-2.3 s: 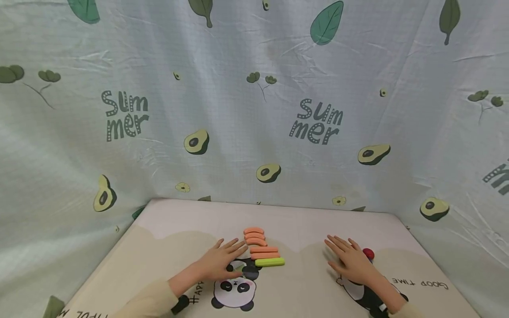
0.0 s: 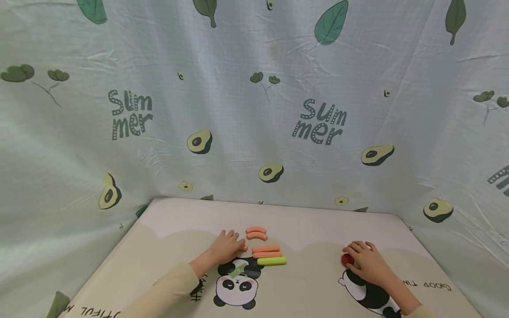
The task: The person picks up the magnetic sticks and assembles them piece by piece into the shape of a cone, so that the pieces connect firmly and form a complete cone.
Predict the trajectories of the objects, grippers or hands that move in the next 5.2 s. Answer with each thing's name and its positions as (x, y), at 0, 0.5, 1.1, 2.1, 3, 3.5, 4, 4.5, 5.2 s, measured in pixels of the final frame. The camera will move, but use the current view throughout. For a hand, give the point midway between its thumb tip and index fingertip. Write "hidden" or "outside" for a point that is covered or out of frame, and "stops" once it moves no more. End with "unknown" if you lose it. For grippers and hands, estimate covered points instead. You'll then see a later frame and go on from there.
curved orange magnetic stick: (243, 248) (245, 247) (251, 247) hidden (279, 262) (270, 283) (265, 289) (261, 290) (260, 293)
red magnetic ball: (347, 259) (347, 260) (343, 258) (307, 258) (290, 261) (285, 270) (281, 275) stops
left hand: (238, 248) (240, 249) (248, 255) (263, 262) (274, 264) (270, 276) (267, 280) (265, 280) (275, 279)
right hand: (341, 258) (342, 261) (337, 260) (302, 260) (284, 263) (281, 271) (282, 273) (283, 244) (261, 235)

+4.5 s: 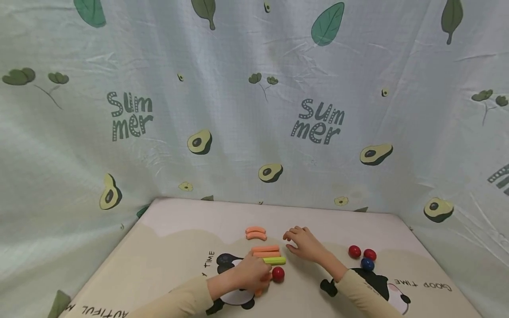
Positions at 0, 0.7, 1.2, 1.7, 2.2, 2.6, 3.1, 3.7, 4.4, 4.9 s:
curved orange magnetic stick: (260, 289) (259, 291) (256, 292) (258, 294) (263, 297) (263, 298) (265, 299) (267, 299) (267, 300) (271, 302)
curved orange magnetic stick: (256, 235) (256, 235) (254, 236) (262, 239) (267, 238) (271, 237) (279, 245) (283, 259) (284, 270) (283, 272)
right hand: (282, 243) (261, 235) (257, 238) (259, 238) (267, 237) (270, 237) (277, 247) (284, 260) (283, 272) (282, 274)

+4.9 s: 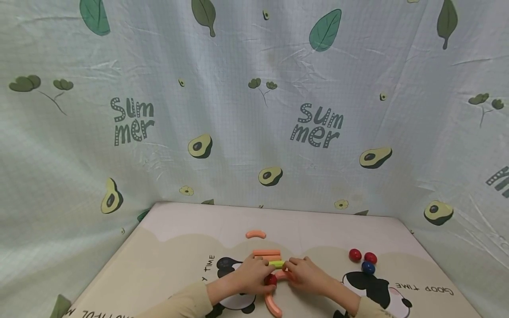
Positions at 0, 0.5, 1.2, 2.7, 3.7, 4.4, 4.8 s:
red magnetic ball: (355, 255) (355, 255) hidden hidden (317, 264) (300, 268) (295, 269)
right hand: (282, 277) (287, 271) (324, 252) (345, 251) (309, 264) (292, 270) (287, 271)

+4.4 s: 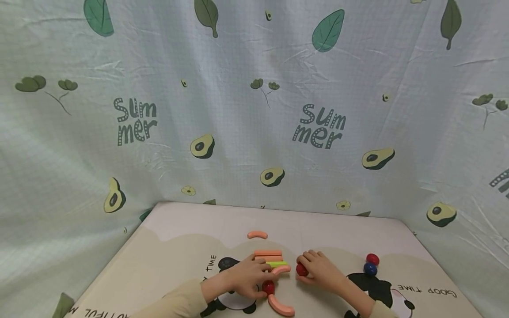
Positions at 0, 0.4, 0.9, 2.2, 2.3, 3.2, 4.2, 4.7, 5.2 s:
curved orange magnetic stick: (258, 234) (258, 234) (258, 234) (258, 234) (258, 234) (258, 234) (264, 235) (277, 240) (287, 245)
red magnetic ball: (302, 269) (297, 270) (295, 268) (289, 271) stops
right hand: (294, 271) (289, 271) (287, 271) (288, 259) (287, 255) (269, 239) (265, 239) (278, 240) (287, 244)

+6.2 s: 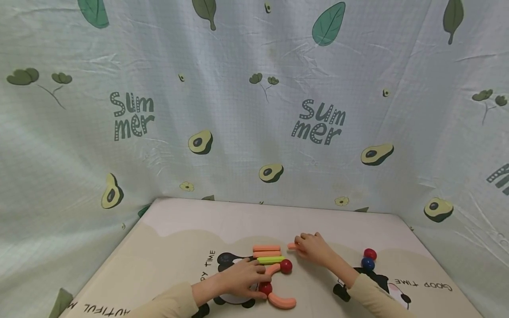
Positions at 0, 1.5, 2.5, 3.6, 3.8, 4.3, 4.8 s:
curved orange magnetic stick: (295, 246) (301, 271) stops
left hand: (265, 291) (268, 293) (271, 296) (278, 303) stops
right hand: (293, 248) (296, 272) (298, 269) (334, 252) (344, 248) (360, 247) (361, 253)

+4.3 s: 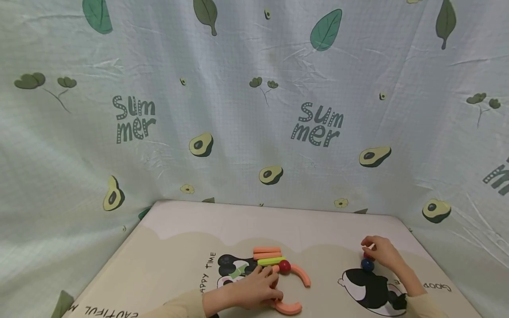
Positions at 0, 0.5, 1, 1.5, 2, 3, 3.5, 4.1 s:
curved orange magnetic stick: (288, 309) (288, 309) (289, 309) (289, 309) (278, 308) (279, 309) (278, 304) (278, 303)
curved orange magnetic stick: (302, 274) (302, 274) (302, 274) (302, 274) (300, 277) (296, 274) (293, 270) (293, 270)
red magnetic ball: (368, 254) (369, 252) (370, 250) (363, 244) (339, 258) (305, 280) (297, 288) (292, 294)
left hand: (276, 303) (276, 303) (278, 306) (277, 305) (265, 301) (274, 309) (273, 305) (274, 304)
right hand: (359, 248) (361, 254) (363, 246) (357, 240) (334, 252) (299, 280) (291, 288) (287, 294)

